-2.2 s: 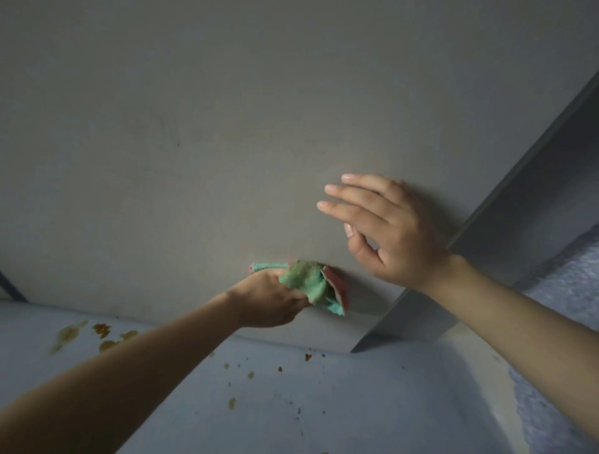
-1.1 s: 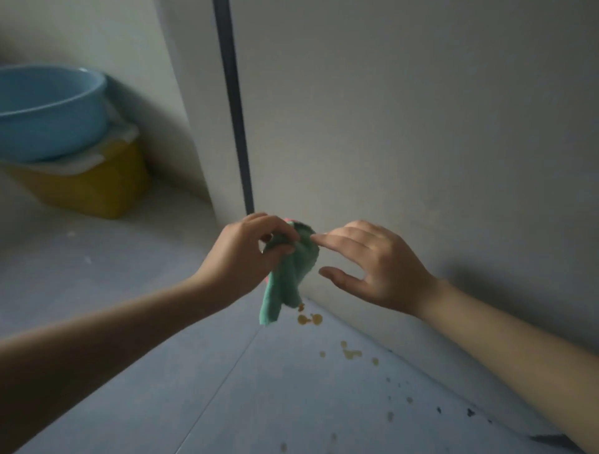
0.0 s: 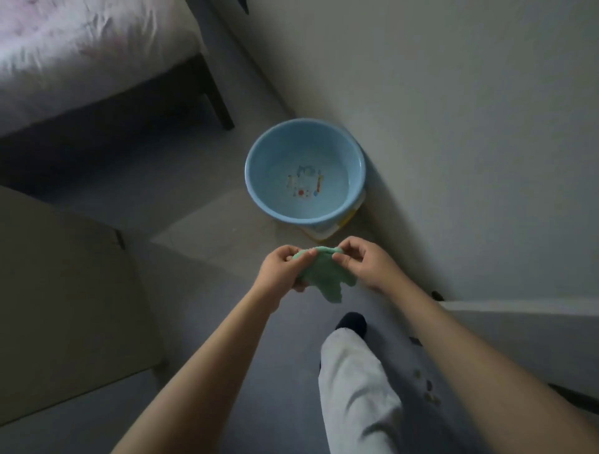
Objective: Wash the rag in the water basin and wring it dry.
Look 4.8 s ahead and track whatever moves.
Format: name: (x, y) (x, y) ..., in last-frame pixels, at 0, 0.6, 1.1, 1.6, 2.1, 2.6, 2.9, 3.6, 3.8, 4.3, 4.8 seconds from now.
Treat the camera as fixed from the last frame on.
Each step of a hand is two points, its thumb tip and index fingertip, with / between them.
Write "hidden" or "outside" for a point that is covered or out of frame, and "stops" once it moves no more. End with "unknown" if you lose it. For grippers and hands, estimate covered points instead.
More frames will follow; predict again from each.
green and pink rag: (326, 270) (302, 171) (302, 173) (299, 153) (303, 170) (301, 156) (306, 173) (305, 166) (306, 166) (310, 160) (304, 161)
left hand: (317, 252)/(307, 261) (291, 173)/(279, 173) (289, 155)/(288, 172) (297, 151)/(304, 157) (291, 160)/(286, 166) (297, 153)/(305, 162) (297, 158)/(296, 166) (301, 151)/(307, 159) (302, 140)/(305, 146) (304, 146)/(302, 151) (296, 147)/(297, 149)
right hand: (332, 257)/(336, 260) (308, 160)/(310, 164) (311, 169)/(320, 169) (303, 140)/(299, 155) (315, 162)/(316, 166) (307, 148)/(303, 157) (318, 164)/(315, 174) (311, 148)/(307, 159) (312, 143)/(308, 150) (323, 146)/(322, 156) (309, 148)/(312, 149)

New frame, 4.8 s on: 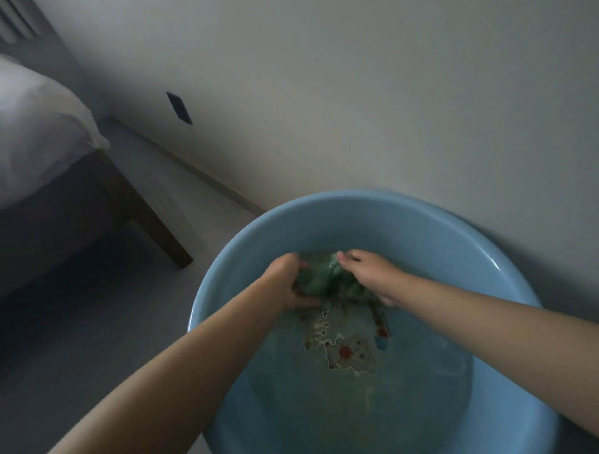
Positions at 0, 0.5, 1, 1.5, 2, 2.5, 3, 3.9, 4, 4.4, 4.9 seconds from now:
green and pink rag: (328, 280) (332, 258) (331, 280) (334, 278) (338, 275) (341, 273) (337, 230) (347, 251) (351, 245) (331, 241) (339, 241)
left hand: (303, 258)/(306, 262) (317, 229)/(333, 242) (312, 254)/(301, 263) (317, 246)/(330, 251) (323, 234)/(339, 264) (345, 285)/(329, 246) (336, 232)/(340, 226) (334, 209)/(336, 204) (341, 206)/(351, 219) (305, 196)/(324, 210) (332, 205)/(334, 225)
right hand: (333, 250)/(335, 253) (332, 226)/(320, 238) (345, 255)/(356, 252) (329, 232)/(326, 253) (328, 233)/(323, 258) (335, 256)/(334, 265) (353, 212)/(345, 213) (332, 250)/(330, 247) (332, 240)/(330, 230) (330, 240)/(333, 229) (351, 206)/(346, 206)

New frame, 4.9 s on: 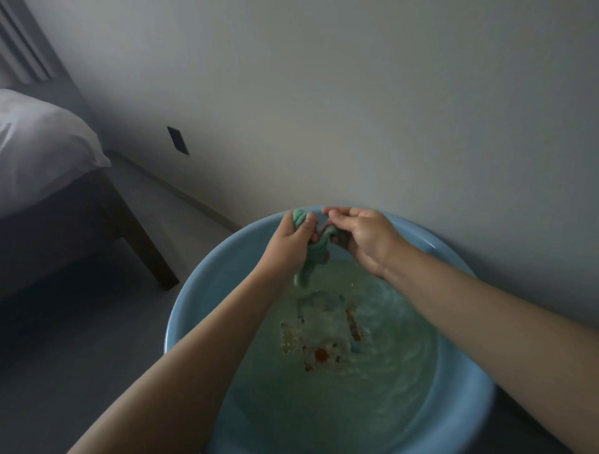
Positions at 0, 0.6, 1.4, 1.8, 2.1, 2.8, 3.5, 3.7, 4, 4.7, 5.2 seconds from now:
green and pink rag: (316, 243) (321, 243) (333, 256) (315, 258) (313, 257) hidden hidden (317, 240) (322, 238) (327, 243) (294, 109)
left hand: (310, 212)/(311, 229) (306, 197)/(318, 208) (339, 230)/(337, 257) (339, 249)/(326, 256) (331, 242)/(334, 245) (314, 233)/(314, 258) (317, 213)/(314, 243) (317, 234)/(324, 221) (319, 226)/(322, 221) (330, 221)/(332, 217) (297, 72)/(310, 87)
right hand: (326, 213)/(321, 212) (335, 220)/(315, 233) (364, 183)/(331, 198) (356, 193)/(330, 228) (355, 195)/(329, 228) (342, 203)/(325, 241) (340, 206)/(327, 241) (330, 219)/(322, 224) (329, 226)/(336, 227) (343, 170)/(353, 169) (297, 17)/(295, 83)

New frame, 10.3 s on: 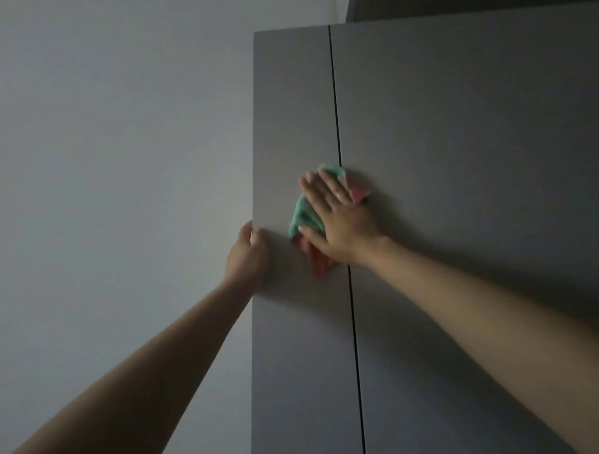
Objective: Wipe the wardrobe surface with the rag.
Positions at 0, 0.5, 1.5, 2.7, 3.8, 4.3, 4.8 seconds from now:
green and pink rag: (323, 215) (325, 159) (430, 162) (581, 175) (586, 147) (589, 136) outside
left hand: (256, 227)/(258, 223) (257, 201)/(260, 198) (269, 209)/(240, 194) (504, 176)/(477, 140) (505, 169)/(490, 141) (504, 172)/(488, 147) (510, 173)/(487, 147)
right hand: (300, 223)/(305, 181) (301, 161)/(307, 128) (399, 160)/(420, 128) (547, 187)/(545, 151) (562, 131)/(581, 101) (569, 119)/(590, 87) outside

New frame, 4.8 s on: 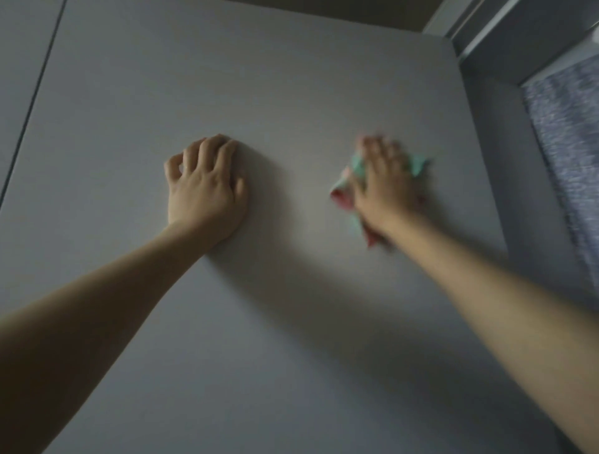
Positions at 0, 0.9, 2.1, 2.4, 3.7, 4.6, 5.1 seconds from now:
green and pink rag: (374, 190) (445, 194) (379, 276) (318, 277) (139, 217) outside outside
left hand: (239, 175)/(230, 144) (337, 194)/(320, 162) (294, 214)/(288, 182) (229, 212)/(220, 176) outside outside outside
right hand: (347, 169)/(367, 142) (431, 166)/(456, 146) (354, 255)/(358, 212) (285, 257)/(297, 211) (99, 198)/(129, 155) outside outside

